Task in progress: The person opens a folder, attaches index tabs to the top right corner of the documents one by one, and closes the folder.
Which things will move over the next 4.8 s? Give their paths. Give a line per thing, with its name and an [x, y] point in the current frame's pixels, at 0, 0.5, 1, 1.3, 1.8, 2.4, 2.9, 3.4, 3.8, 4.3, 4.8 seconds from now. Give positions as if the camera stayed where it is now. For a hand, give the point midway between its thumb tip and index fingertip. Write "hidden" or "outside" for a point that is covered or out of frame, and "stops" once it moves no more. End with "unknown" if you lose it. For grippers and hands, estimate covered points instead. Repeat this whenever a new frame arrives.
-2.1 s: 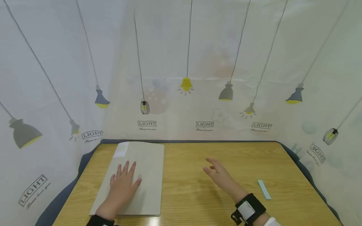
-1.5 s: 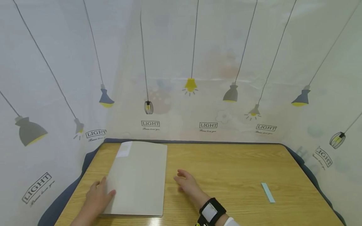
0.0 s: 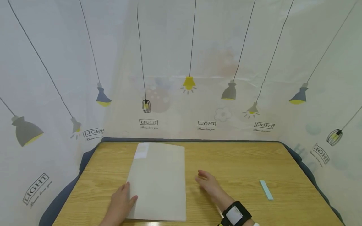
translucent document folder: [159, 181] [168, 182] [177, 183] [185, 184] [195, 185] [194, 186] [194, 186] [194, 182] [193, 183] [187, 184] [173, 185]
left hand: [135, 186] [146, 188] [155, 189] [164, 190] [174, 192] [193, 204] [196, 207] [189, 199] [188, 200] [177, 195] [137, 197]
right hand: [197, 171] [205, 169] [213, 171] [217, 171] [226, 172] [230, 173] [228, 176] [226, 177] [216, 186] [219, 189] [219, 191]

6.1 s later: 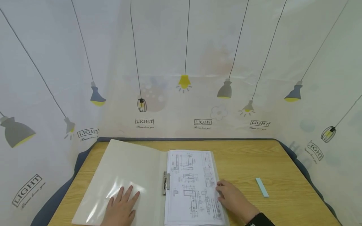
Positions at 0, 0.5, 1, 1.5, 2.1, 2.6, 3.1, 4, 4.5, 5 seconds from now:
left hand: [139, 198] [142, 202] [142, 203] [142, 203] [164, 200] [198, 201] [200, 171] [173, 172] [173, 174] [174, 176]

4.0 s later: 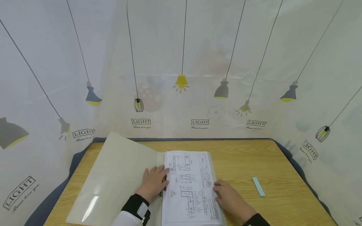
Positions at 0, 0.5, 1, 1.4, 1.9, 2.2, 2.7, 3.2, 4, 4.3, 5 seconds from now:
light blue index tab pad: [259, 186] [259, 186] [259, 186] [259, 186] [257, 183] [256, 181] [257, 182] [243, 176] [200, 180] [197, 180] [191, 184]
left hand: [170, 172] [170, 175] [171, 177] [171, 178] [171, 178] [171, 177] [171, 177] [171, 177] [171, 177] [175, 175] [187, 180]
right hand: [212, 191] [212, 194] [213, 193] [213, 194] [232, 175] [250, 177] [255, 182] [238, 174] [196, 178] [193, 178] [188, 182]

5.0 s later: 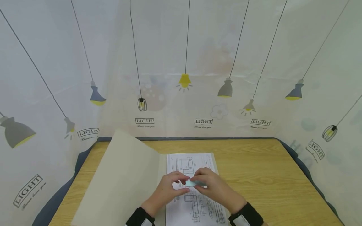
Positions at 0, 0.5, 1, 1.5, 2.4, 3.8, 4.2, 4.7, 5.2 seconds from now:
right hand: [192, 181] [194, 181] [194, 181] [193, 181] [198, 180] [197, 178] [197, 176] [197, 175] [195, 173]

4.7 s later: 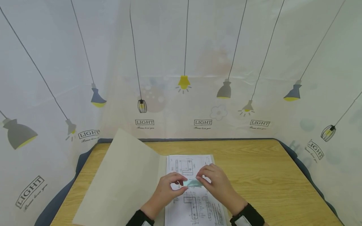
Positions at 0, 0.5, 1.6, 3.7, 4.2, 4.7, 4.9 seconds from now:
single light blue index tab: [192, 181] [191, 181] [192, 179] [208, 165] stops
right hand: [196, 175] [194, 174] [196, 173] [213, 163] stops

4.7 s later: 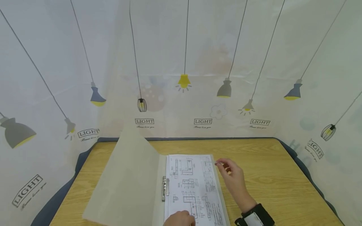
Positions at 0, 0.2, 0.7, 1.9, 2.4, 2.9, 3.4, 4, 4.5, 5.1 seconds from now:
single light blue index tab: [210, 164] [211, 164] [212, 164] [217, 156] [214, 152] [212, 154] [212, 156] stops
left hand: [199, 224] [201, 208] [185, 177] [174, 180] stops
right hand: [215, 161] [215, 160] [216, 160] [216, 152] [215, 147] [212, 150] [212, 153] [209, 153] stops

